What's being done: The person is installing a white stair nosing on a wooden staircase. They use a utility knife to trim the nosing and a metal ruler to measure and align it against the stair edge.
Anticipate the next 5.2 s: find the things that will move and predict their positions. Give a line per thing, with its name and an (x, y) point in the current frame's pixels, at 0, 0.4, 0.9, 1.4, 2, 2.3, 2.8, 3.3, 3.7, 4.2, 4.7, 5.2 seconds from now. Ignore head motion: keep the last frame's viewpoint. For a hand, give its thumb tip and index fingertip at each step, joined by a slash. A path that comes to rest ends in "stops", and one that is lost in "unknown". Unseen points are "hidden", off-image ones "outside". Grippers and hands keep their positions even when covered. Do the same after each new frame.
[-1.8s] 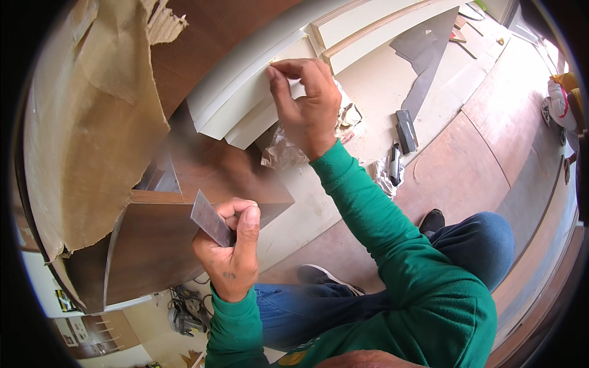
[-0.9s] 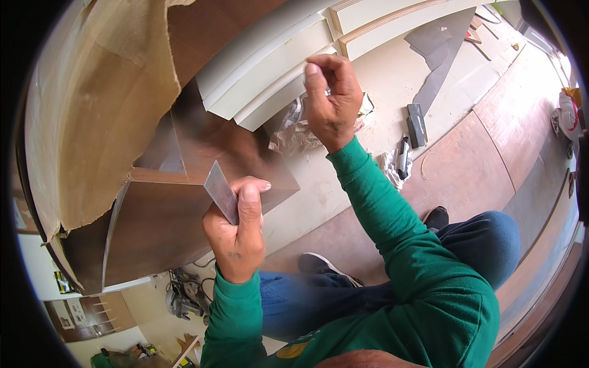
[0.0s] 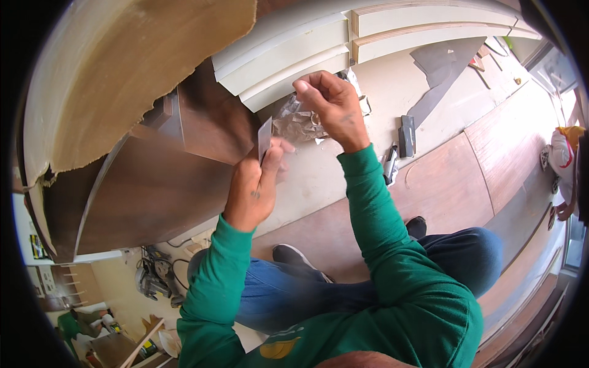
metal ruler: (264, 144) (322, 103) (287, 94) (310, 54) (285, 50) (286, 51) (288, 51) (288, 55) (395, 122) (346, 71) (294, 50) (296, 48)
left hand: (277, 142)/(287, 150) (330, 109)/(334, 120) (294, 86)/(301, 87) (217, 59)/(211, 56) (241, 37)/(245, 31) (253, 39)/(250, 36) (250, 31)/(243, 29) (271, 40)/(254, 22) (272, 51)/(265, 40) (222, 52)/(224, 40) (275, 40)/(260, 30) (270, 39)/(253, 33)
right hand: (298, 84)/(298, 88) (346, 73)/(315, 75) (319, 110)/(314, 120) (328, 79)/(334, 82) (306, 72)/(322, 70) (306, 73)/(323, 70) (303, 70)/(322, 66) (308, 72)/(322, 75) (393, 125)/(376, 133) (356, 90)/(357, 93) (307, 67)/(330, 64) (297, 58)/(323, 22)

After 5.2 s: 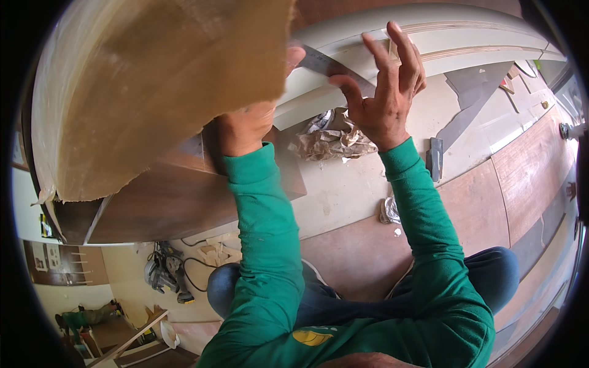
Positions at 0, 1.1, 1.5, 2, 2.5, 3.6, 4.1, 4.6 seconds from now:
metal ruler: (329, 66) (313, 70) (317, 67) (308, 64) (310, 64) (328, 72) (330, 69) (324, 71)
left hand: (302, 54)/(283, 45) (281, 53)/(276, 46) (287, 49)/(282, 44) (275, 47)/(273, 41) (283, 47)/(278, 42) (278, 49)/(275, 43) (285, 46)/(278, 40) (293, 47)/(279, 37)
right hand: (330, 76)/(360, 38) (322, 83)/(312, 40) (322, 81)/(319, 35) (316, 77)/(304, 49) (318, 80)/(307, 55) (345, 76)/(387, 50) (357, 84)/(384, 81) (346, 91)/(378, 85)

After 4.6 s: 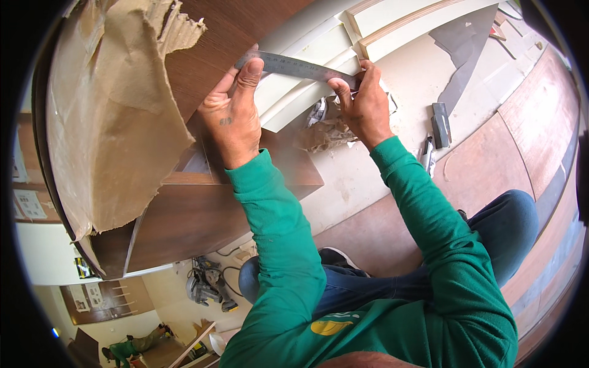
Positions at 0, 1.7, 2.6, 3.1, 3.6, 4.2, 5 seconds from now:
left hand: (259, 58)/(248, 51) (259, 59)/(252, 53) (250, 72)/(247, 64) (245, 62)/(243, 59) (247, 67)/(248, 61) (245, 62)/(246, 59) (242, 61)/(243, 57)

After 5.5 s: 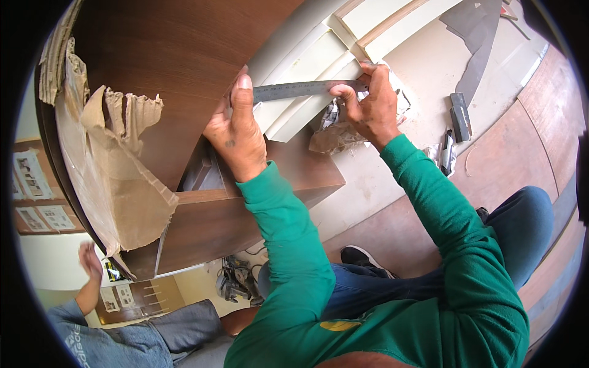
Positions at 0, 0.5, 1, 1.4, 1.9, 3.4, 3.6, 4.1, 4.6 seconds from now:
metal ruler: (299, 89) (299, 92) (293, 93) (291, 94) (290, 95) (290, 104) (293, 106) (286, 102) (346, 87)
left hand: (242, 78)/(241, 71) (236, 85)/(230, 76) (232, 83)/(233, 82) (236, 85)/(239, 83) (237, 86)/(242, 86) (226, 103)/(224, 90) (228, 106)/(223, 89) (198, 135)/(212, 96) (232, 131)/(231, 109)
right hand: (328, 90)/(361, 70) (329, 91)/(365, 70) (323, 94)/(361, 67) (319, 98)/(363, 67) (319, 97)/(362, 69) (312, 104)/(361, 80) (315, 104)/(363, 79) (322, 99)/(359, 66) (378, 84)/(372, 84)

